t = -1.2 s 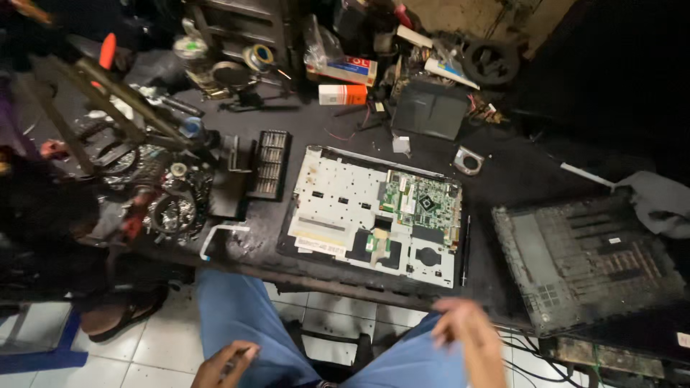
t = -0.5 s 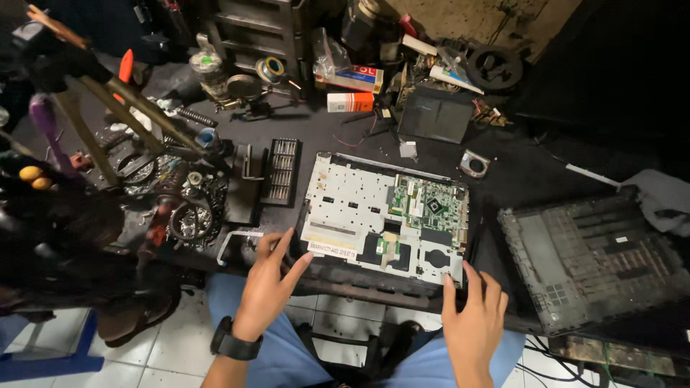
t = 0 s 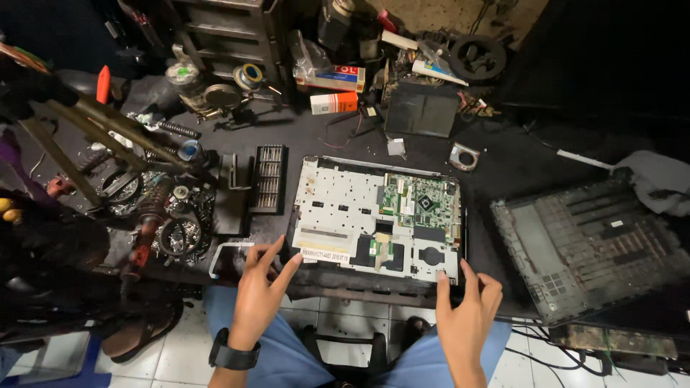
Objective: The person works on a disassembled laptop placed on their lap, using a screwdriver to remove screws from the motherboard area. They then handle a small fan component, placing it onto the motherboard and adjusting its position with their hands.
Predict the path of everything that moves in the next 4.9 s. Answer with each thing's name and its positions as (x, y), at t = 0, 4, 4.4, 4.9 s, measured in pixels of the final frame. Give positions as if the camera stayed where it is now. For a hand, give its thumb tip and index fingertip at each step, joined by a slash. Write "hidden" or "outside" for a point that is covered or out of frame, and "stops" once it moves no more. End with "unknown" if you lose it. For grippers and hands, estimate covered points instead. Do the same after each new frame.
opened laptop with exposed motherboard: (377, 223) (369, 238) stops
black precision screwdriver: (466, 241) (507, 168) (503, 176) (487, 177)
left hand: (296, 261)/(283, 238) (293, 346)/(301, 332) (456, 209)/(454, 189) (444, 207)/(441, 199)
right hand: (441, 278)/(462, 263) (502, 166)/(501, 170) (503, 173)/(520, 166) (483, 172)/(497, 171)

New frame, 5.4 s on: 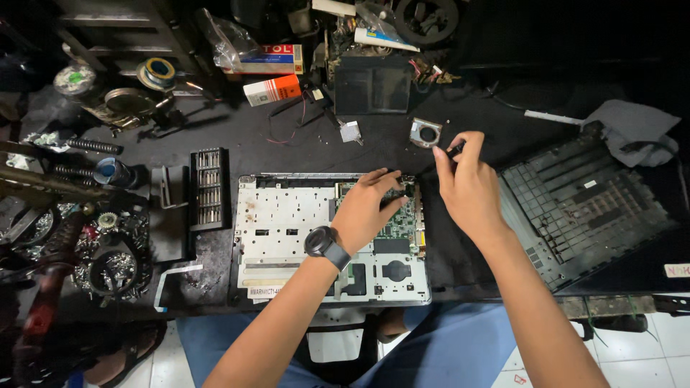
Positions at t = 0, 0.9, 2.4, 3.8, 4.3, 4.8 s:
black precision screwdriver: (439, 161) (484, 165) (446, 245) stops
black speaker-like component with red wires: (316, 98) (316, 98) (316, 98) (305, 94) (275, 83) (304, 311)
left hand: (403, 197)/(400, 187) (327, 335)/(343, 318) (247, 379)/(245, 385) unknown
right hand: (436, 152)/(455, 147) (487, 166)/(506, 171) (276, 354)/(274, 355) (305, 102)/(320, 91) (267, 90)/(281, 72) (304, 328)/(298, 304)

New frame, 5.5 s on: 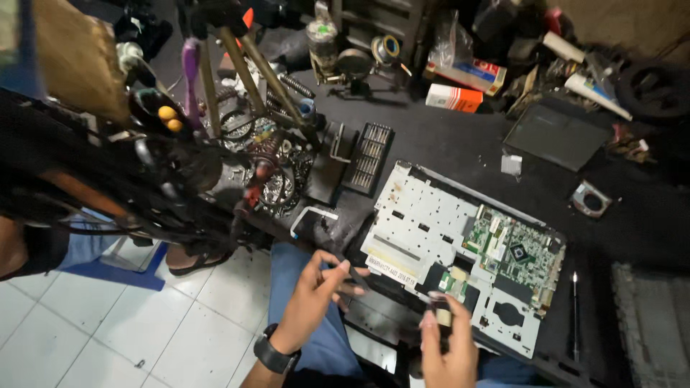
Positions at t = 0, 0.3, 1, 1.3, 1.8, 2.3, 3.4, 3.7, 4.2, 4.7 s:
black speaker-like component with red wires: (437, 314) (391, 306) (389, 294) (392, 294) (393, 293) (396, 298) (458, 325) (507, 322) (550, 355) outside
left hand: (345, 264)/(339, 272) (353, 272)/(344, 281) (349, 270)/(335, 231) (347, 270)/(339, 243) (345, 266)/(341, 252) (348, 267)/(341, 257) (350, 271)/(350, 246) (433, 318)/(438, 303) (536, 361)/(528, 326) (543, 387)/(537, 382)
right hand: (428, 318)/(435, 295) (372, 308)/(386, 287) (380, 298)/(385, 287) (383, 300)/(387, 288) (386, 299)/(389, 288) (391, 301)/(390, 284) (438, 326)/(449, 318) (528, 324)/(494, 303) (539, 353)/(535, 343) outside/(557, 386)

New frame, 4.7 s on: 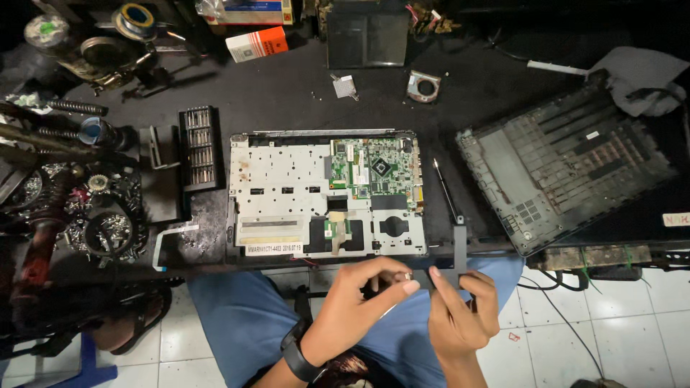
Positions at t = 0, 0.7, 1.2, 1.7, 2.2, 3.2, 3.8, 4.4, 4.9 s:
black speaker-like component with red wires: (447, 276) (442, 234) (427, 234) (450, 230) (420, 233) (420, 232) stops
left hand: (413, 285)/(411, 282) (380, 229)/(384, 215) (368, 283)/(368, 268) (369, 266)/(375, 265) (375, 261)/(369, 217) (384, 261)/(370, 218) (378, 251)/(370, 216) (391, 255)/(391, 231) (412, 238)/(411, 214)
right hand: (452, 270)/(436, 272) (442, 241)/(457, 212) (424, 239)/(439, 225) (449, 237)/(464, 224) (420, 237)/(428, 243) (413, 236)/(436, 238) (412, 229)/(422, 229) (420, 222)/(419, 210) (421, 218)/(419, 212)

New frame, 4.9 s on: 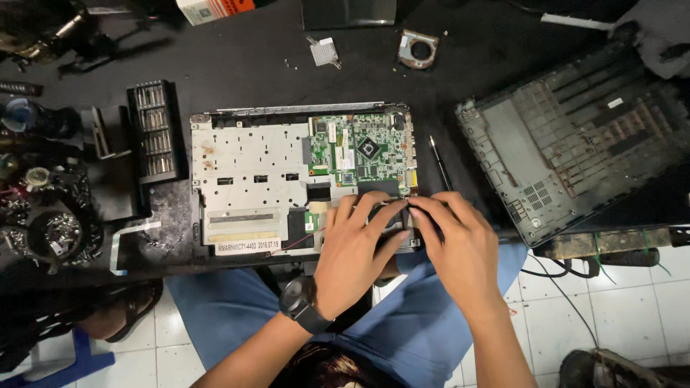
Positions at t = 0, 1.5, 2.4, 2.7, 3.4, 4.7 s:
left hand: (404, 233)/(402, 205) (403, 233)/(401, 201) (403, 231)/(400, 207) (400, 224)/(403, 214) (402, 220)/(403, 207) (396, 207)/(397, 191)
right hand: (415, 209)/(412, 202) (429, 211)/(413, 205) (411, 215)/(417, 199) (410, 222)/(422, 207) (417, 210)/(416, 203) (418, 203)/(431, 206)

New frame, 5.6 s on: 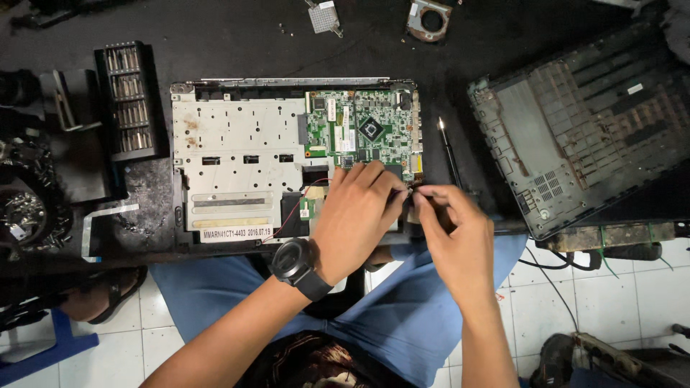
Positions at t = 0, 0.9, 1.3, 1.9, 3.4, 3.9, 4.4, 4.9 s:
left hand: (403, 198)/(396, 196) (406, 196)/(397, 195) (406, 198)/(398, 196) (407, 197)/(400, 193) (408, 194)/(404, 194) (410, 183)/(406, 183) (409, 188)/(410, 188) (403, 194)/(402, 189)

